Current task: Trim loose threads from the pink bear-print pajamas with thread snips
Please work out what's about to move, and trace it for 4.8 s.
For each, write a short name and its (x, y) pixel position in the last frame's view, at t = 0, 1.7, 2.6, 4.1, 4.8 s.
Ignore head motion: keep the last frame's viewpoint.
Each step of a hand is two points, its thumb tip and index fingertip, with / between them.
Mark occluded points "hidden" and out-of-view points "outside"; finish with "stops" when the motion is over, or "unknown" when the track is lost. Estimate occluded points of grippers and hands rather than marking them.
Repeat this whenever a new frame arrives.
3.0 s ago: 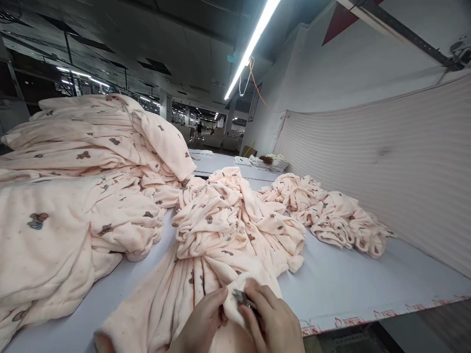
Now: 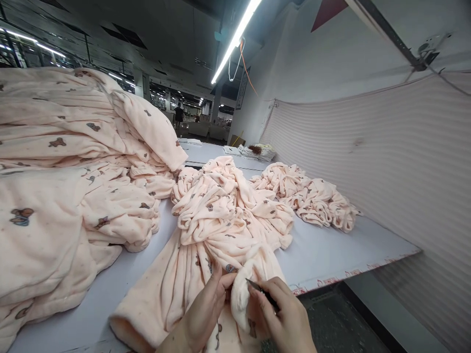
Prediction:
metal thread snips: (262, 292) (279, 295) (273, 291) (288, 299) (291, 289)
bunch of pink bear-print pajamas: (213, 275) (220, 269) (229, 269) stops
left hand: (222, 262)/(253, 270) (272, 312)/(260, 285) (252, 295)/(249, 303) (255, 255)/(273, 260) (259, 258)/(274, 261)
right hand: (257, 296)/(252, 289) (269, 285)/(263, 287) (276, 295)/(267, 285) (283, 296)/(277, 291) (283, 287)/(276, 284)

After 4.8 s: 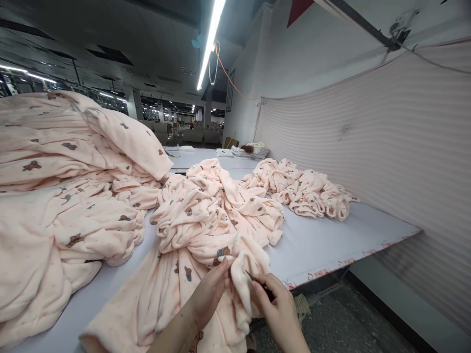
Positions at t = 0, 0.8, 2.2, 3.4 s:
metal thread snips: (263, 287) (245, 289) (248, 271) (222, 288)
left hand: (227, 259)/(245, 259) (230, 304)/(226, 297) (210, 274)/(218, 266) (200, 290)/(197, 287)
right hand: (254, 285)/(249, 283) (235, 289)/(228, 285) (242, 272)/(236, 271) (222, 290)/(217, 283)

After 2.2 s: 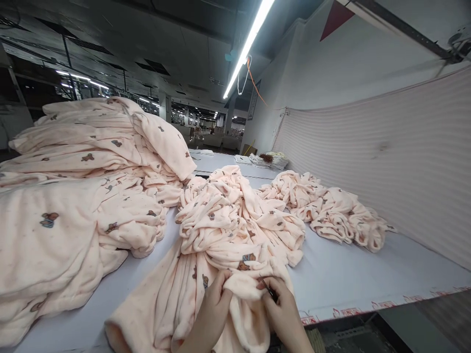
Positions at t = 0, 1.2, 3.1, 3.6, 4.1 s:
metal thread snips: (271, 291) (242, 304) hidden (244, 335) (222, 335)
bunch of pink bear-print pajamas: (217, 275) (215, 272) (214, 276) (210, 279) (207, 279)
left hand: (231, 287)/(239, 280) (219, 301)/(217, 297) (225, 270)/(234, 269) (211, 341)/(214, 327) (206, 341)/(213, 329)
right hand: (264, 292)/(258, 289) (242, 307)/(236, 297) unknown

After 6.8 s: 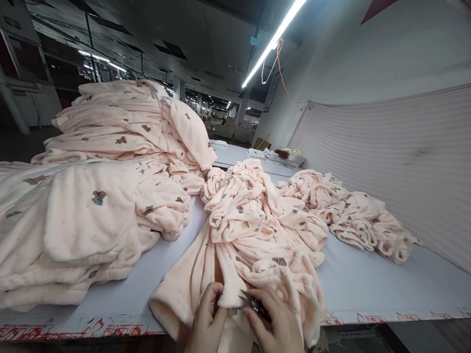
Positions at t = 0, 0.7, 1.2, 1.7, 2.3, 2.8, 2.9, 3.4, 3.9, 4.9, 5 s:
metal thread snips: (255, 305) (250, 286) (252, 285) (261, 288) (248, 286) (241, 291) (241, 288) (248, 273) (244, 280) (177, 290) (193, 286)
bunch of pink bear-print pajamas: (247, 263) (247, 260) (249, 261) (253, 266) (251, 262) (251, 262) (250, 260) (252, 257) (252, 261) (252, 260) (257, 258)
left hand: (229, 299)/(227, 293) (229, 273)/(239, 275) (231, 269)/(243, 278) (234, 261)/(254, 274) (220, 307)/(215, 304) (222, 285)/(224, 274) (221, 287)/(221, 275) (223, 266)/(233, 268) (228, 268)/(240, 268) (153, 316)/(153, 300) (168, 307)/(165, 298)
right hand: (248, 308)/(246, 294) (249, 288)/(244, 281) (250, 283)/(247, 277) (254, 294)/(249, 285) (241, 289)/(240, 294) (241, 294)/(236, 284) (238, 294)/(235, 284) (249, 276)/(246, 275) (242, 281)/(237, 274) (184, 297)/(177, 296) (196, 292)/(187, 292)

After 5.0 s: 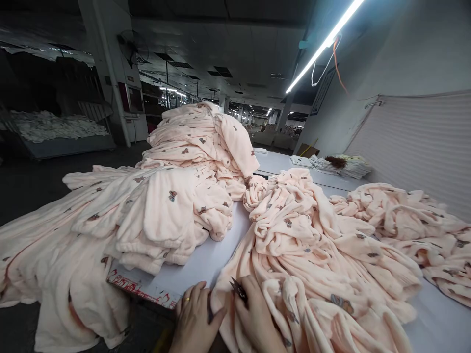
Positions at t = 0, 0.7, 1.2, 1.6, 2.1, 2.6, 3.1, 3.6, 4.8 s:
metal thread snips: (239, 290) (257, 302) (262, 302) (268, 300) (263, 301) (260, 306) (280, 296) (275, 300) (289, 296)
left hand: (216, 303)/(213, 293) (242, 287)/(240, 286) (243, 293)/(240, 288) (247, 293)/(243, 289) (251, 295)/(249, 291) (252, 296)/(250, 292) (253, 297)/(255, 300) (250, 280)/(262, 285) (258, 277)/(275, 284)
right hand: (241, 297)/(233, 294) (258, 304)/(253, 292) (260, 303)/(255, 294) (263, 299)/(257, 297) (265, 307)/(258, 294) (263, 308)/(259, 292) (276, 298)/(272, 292) (272, 299)/(266, 295) (283, 299)/(276, 296)

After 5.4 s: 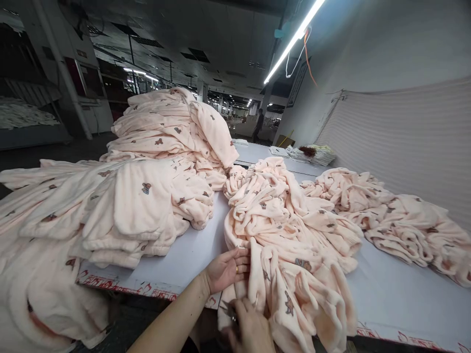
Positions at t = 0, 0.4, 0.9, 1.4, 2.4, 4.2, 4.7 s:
metal thread snips: (230, 315) (239, 311) (236, 317) (234, 311) (255, 289) hidden hidden
bunch of pink bear-print pajamas: (283, 260) (284, 261) (288, 261) (286, 261) (282, 260) (223, 208) (223, 208)
left hand: (238, 247)/(254, 253) (221, 343)/(220, 334) (230, 325)/(230, 321) (231, 318)/(234, 314) (231, 270)/(248, 272) unknown
right hand: (234, 331)/(230, 310) (242, 318)/(237, 308) (237, 321)/(231, 311) (241, 315)/(235, 303) (253, 291)/(249, 284) unknown

